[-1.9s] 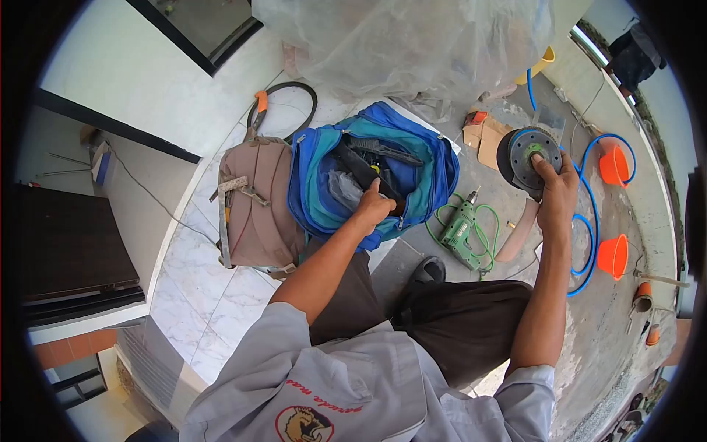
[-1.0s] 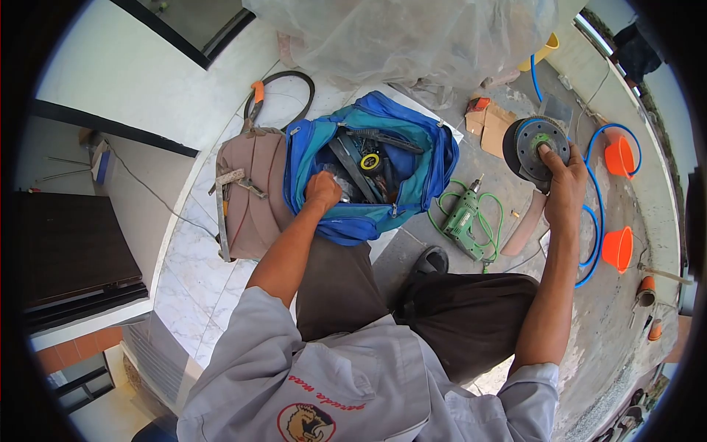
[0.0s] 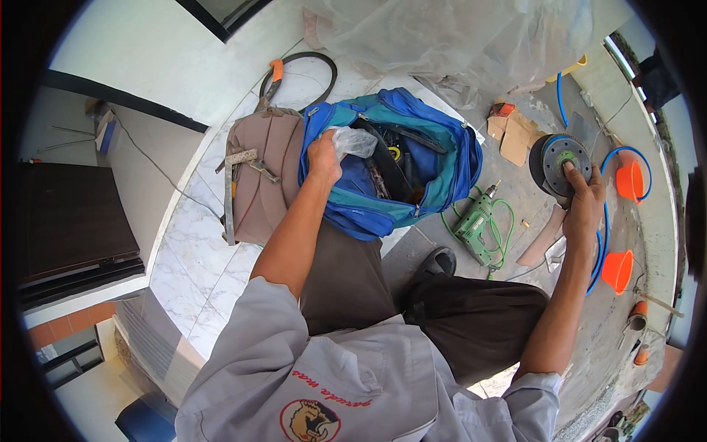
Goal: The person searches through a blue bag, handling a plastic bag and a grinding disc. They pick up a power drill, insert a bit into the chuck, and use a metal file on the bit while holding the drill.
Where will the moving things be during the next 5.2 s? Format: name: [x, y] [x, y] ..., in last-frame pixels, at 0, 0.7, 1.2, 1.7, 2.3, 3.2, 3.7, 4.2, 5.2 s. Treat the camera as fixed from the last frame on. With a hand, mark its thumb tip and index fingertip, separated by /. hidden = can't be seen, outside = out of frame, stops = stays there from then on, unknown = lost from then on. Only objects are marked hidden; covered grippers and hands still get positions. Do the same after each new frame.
stack of grinding discs with pink-handled tool: [560, 167] [554, 163] [555, 166] [557, 164] [555, 161] [555, 162] [550, 163] [548, 162] [544, 161]
small clear plastic bag: [353, 141] [372, 132] [395, 121] [389, 136] [377, 143] stops
small metal bit: hidden hidden hidden hidden hidden hidden hidden [387, 185] [370, 164]
left hand: [335, 128]/[341, 128] [357, 117]/[365, 115] [382, 107]/[391, 108] [381, 132]/[370, 123] [380, 190]/[382, 188] [381, 191]/[381, 189] [383, 196]/[382, 195] [379, 191]/[380, 188] [366, 172]/[368, 168]
right hand: [569, 164]/[583, 157] [562, 160]/[569, 151] [563, 163]/[571, 151] [565, 162]/[571, 151] [562, 159]/[569, 148] [562, 160]/[570, 150] [557, 159]/[564, 146] [556, 158]/[562, 146] [552, 159]/[555, 147]

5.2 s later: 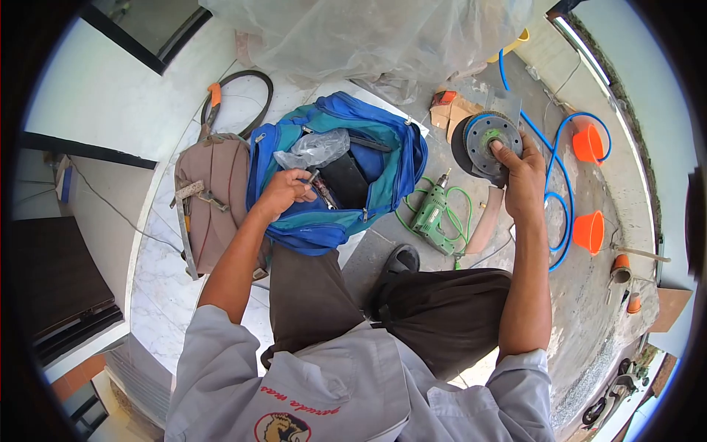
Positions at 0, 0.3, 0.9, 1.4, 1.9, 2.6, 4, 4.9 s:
stack of grinding discs with pink-handled tool: [487, 146] [486, 146] [408, 186] [350, 179] [329, 190] [329, 193] [336, 206] hidden
small clear plastic bag: [315, 149] [315, 149] [315, 149] [315, 149] [315, 149] [349, 124] [356, 128] [356, 128]
small metal bit: [313, 177] [285, 170] [267, 193] [258, 208] hidden hidden hidden hidden
flat black plate: [346, 180] [346, 180] [346, 180] hidden hidden hidden [316, 159] [306, 156]
left hand: [309, 186]/[311, 181] [292, 178]/[292, 174] [274, 197]/[271, 174] [265, 215]/[266, 201] [290, 199]/[267, 186] [290, 176]/[284, 155] [267, 192]/[257, 193] [273, 183]/[268, 181]
right hand: [495, 143]/[498, 130] [493, 144]/[497, 129] [411, 191]/[404, 167] [335, 178]/[336, 179] [314, 184]/[318, 165] [346, 120]/[349, 123] [323, 201]/[327, 206] [329, 177]/[335, 179]

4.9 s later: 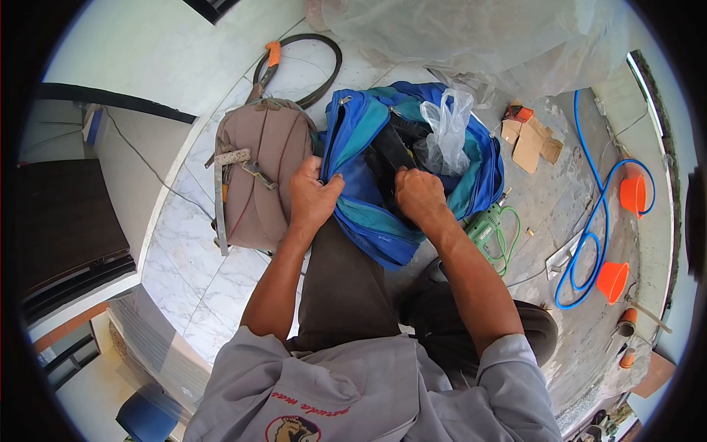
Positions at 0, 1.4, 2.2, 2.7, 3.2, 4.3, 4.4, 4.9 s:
blue and teal tool bag: [411, 172] [411, 169] [407, 173] [413, 173] [413, 175] [408, 186] stops
stack of grinding discs with pink-handled tool: hidden [436, 209] [381, 195] [406, 218] [403, 210] [398, 200] [397, 203] [399, 206]
small metal bit: hidden hidden hidden [331, 181] [328, 191] [330, 217] [328, 220] hidden
flat black plate: [391, 157] [405, 159] [400, 160] [400, 160] [400, 160] [399, 157] [404, 167] [406, 175]
left hand: [340, 173]/[334, 170] [337, 176]/[334, 170] [332, 180]/[328, 175] [349, 178]/[346, 170] [347, 186]/[343, 180] [352, 219]/[341, 197] [347, 220]/[337, 200] [349, 232]/[331, 204]
right hand: [401, 178]/[405, 181] [366, 164]/[369, 155] [376, 212]/[386, 192] [405, 228]/[398, 190] [395, 221]/[406, 195] [398, 180]/[398, 169] [417, 193]/[418, 184] [416, 205]/[414, 202]

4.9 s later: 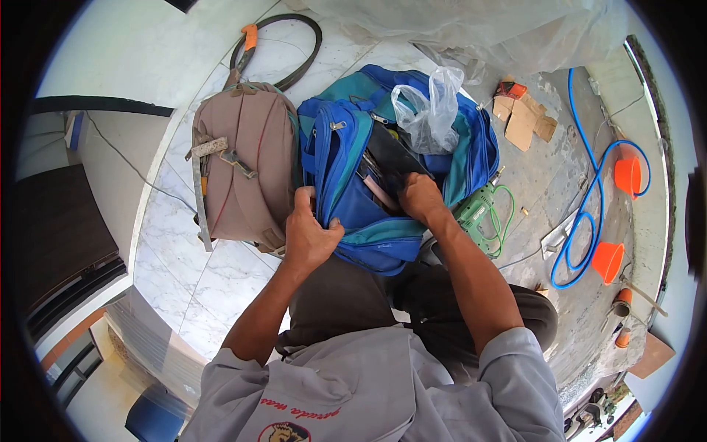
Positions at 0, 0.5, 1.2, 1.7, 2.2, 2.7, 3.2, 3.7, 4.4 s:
blue and teal tool bag: [395, 169] [396, 167] [388, 154] [388, 147] [390, 142] [393, 153] [398, 158] [396, 167] [396, 167]
stack of grinding discs with pink-handled tool: [387, 188] [390, 167] stops
green power drill: [475, 215] [475, 215] [475, 215] [475, 215] [475, 215] [475, 215] [475, 215] [475, 215] [505, 195]
small metal bit: hidden hidden hidden hidden hidden hidden [375, 178] [360, 187] [338, 200]
left hand: [334, 219]/[312, 190] [344, 204]/[329, 195] [296, 209]/[286, 209] [300, 196]/[293, 192] [301, 184]/[292, 176] [309, 202]/[299, 195] [372, 186]/[372, 171] [356, 215]/[350, 196] [356, 204]/[361, 200]
right hand: [405, 187]/[403, 183] [359, 201]/[383, 189] [452, 148]/[462, 157] [473, 128]/[474, 145] [476, 119]/[477, 138] [447, 141]/[452, 156] [357, 260]/[363, 243] [514, 135]/[514, 140] [485, 185]/[516, 190]

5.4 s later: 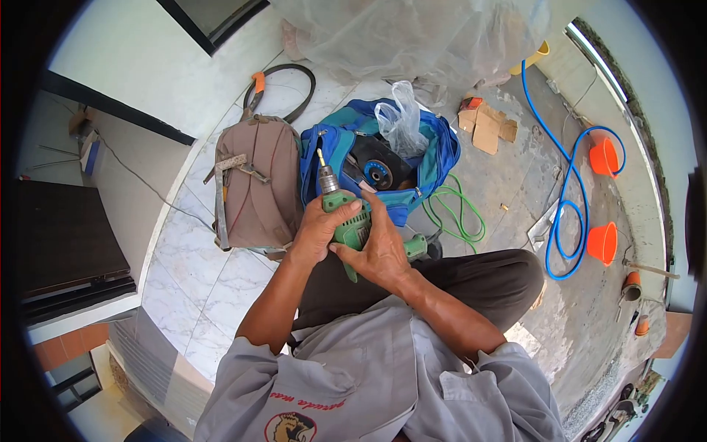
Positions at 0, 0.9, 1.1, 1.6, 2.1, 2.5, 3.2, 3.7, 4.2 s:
stack of grinding discs with pink-handled tool: [377, 175] [377, 175] [377, 175] [361, 179] stops
small clear plastic bag: [401, 123] [401, 123] [401, 123] [401, 123] [400, 119] [415, 116] [412, 102] [411, 83] [420, 121]
green power drill: [349, 221] [322, 268] [322, 265] [321, 263] [320, 263] [320, 264] [263, 222] [266, 222] [260, 210]
flat black plate: [384, 157] [384, 157] [381, 154] [365, 169] stops
left hand: [352, 199]/[357, 198] [318, 230]/[319, 231] [320, 228]/[322, 229] [320, 226]/[320, 228] [320, 226]/[321, 228] [319, 223]/[320, 227] [246, 184]/[243, 195] [246, 181]/[232, 183] [397, 102]/[395, 107]
right hand: [339, 247]/[367, 192] [426, 162]/[427, 157] [396, 166]/[407, 151] [363, 199]/[365, 191] [408, 127]/[425, 121] [435, 113]/[428, 124] [434, 101]/[425, 109] [439, 78]/[427, 90] [449, 117]/[440, 126]

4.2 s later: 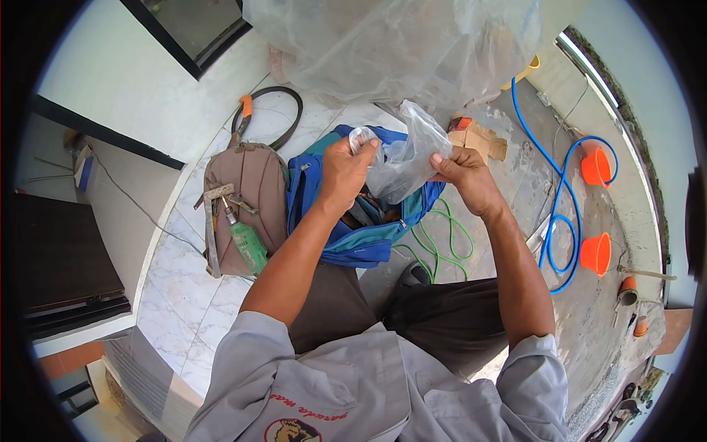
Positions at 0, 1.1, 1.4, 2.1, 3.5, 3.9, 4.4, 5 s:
small clear plastic bag: [403, 157] [388, 226] [394, 187] [377, 180] hidden hidden hidden hidden
flat black plate: [355, 200] [355, 200] [355, 200] hidden [352, 195] [347, 199] [347, 199] [337, 186]
left hand: [379, 139]/[378, 142] [397, 231]/[401, 220] [336, 215]/[327, 199] [346, 168]/[351, 165] [338, 199]/[352, 188] [330, 212]/[330, 212] [328, 216]/[329, 216] [363, 203]/[366, 201]
right hand: [432, 154]/[424, 162] [384, 228]/[379, 221] [399, 188]/[395, 182] [374, 170]/[374, 174] [354, 220]/[356, 222] [392, 192]/[389, 192] [389, 205]/[386, 201] [376, 232]/[372, 231]

